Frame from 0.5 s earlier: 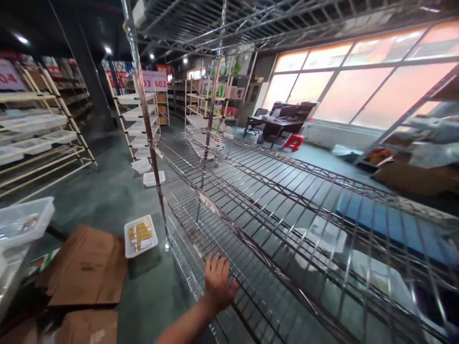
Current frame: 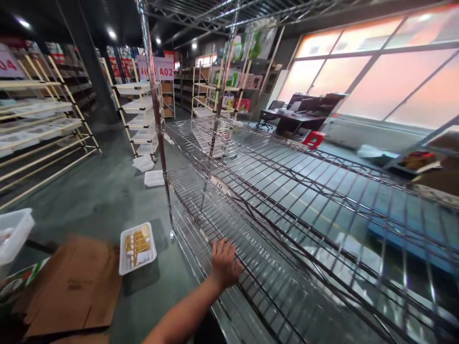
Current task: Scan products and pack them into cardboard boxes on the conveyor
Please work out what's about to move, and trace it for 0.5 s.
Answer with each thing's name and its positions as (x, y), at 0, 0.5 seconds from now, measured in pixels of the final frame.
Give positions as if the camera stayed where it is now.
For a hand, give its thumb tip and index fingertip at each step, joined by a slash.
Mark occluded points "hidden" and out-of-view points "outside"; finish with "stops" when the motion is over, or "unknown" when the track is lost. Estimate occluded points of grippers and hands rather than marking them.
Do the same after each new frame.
chrome wire shelving cart: (283, 203) (257, 159)
left hand: (238, 260)/(236, 249) (219, 189)/(219, 185)

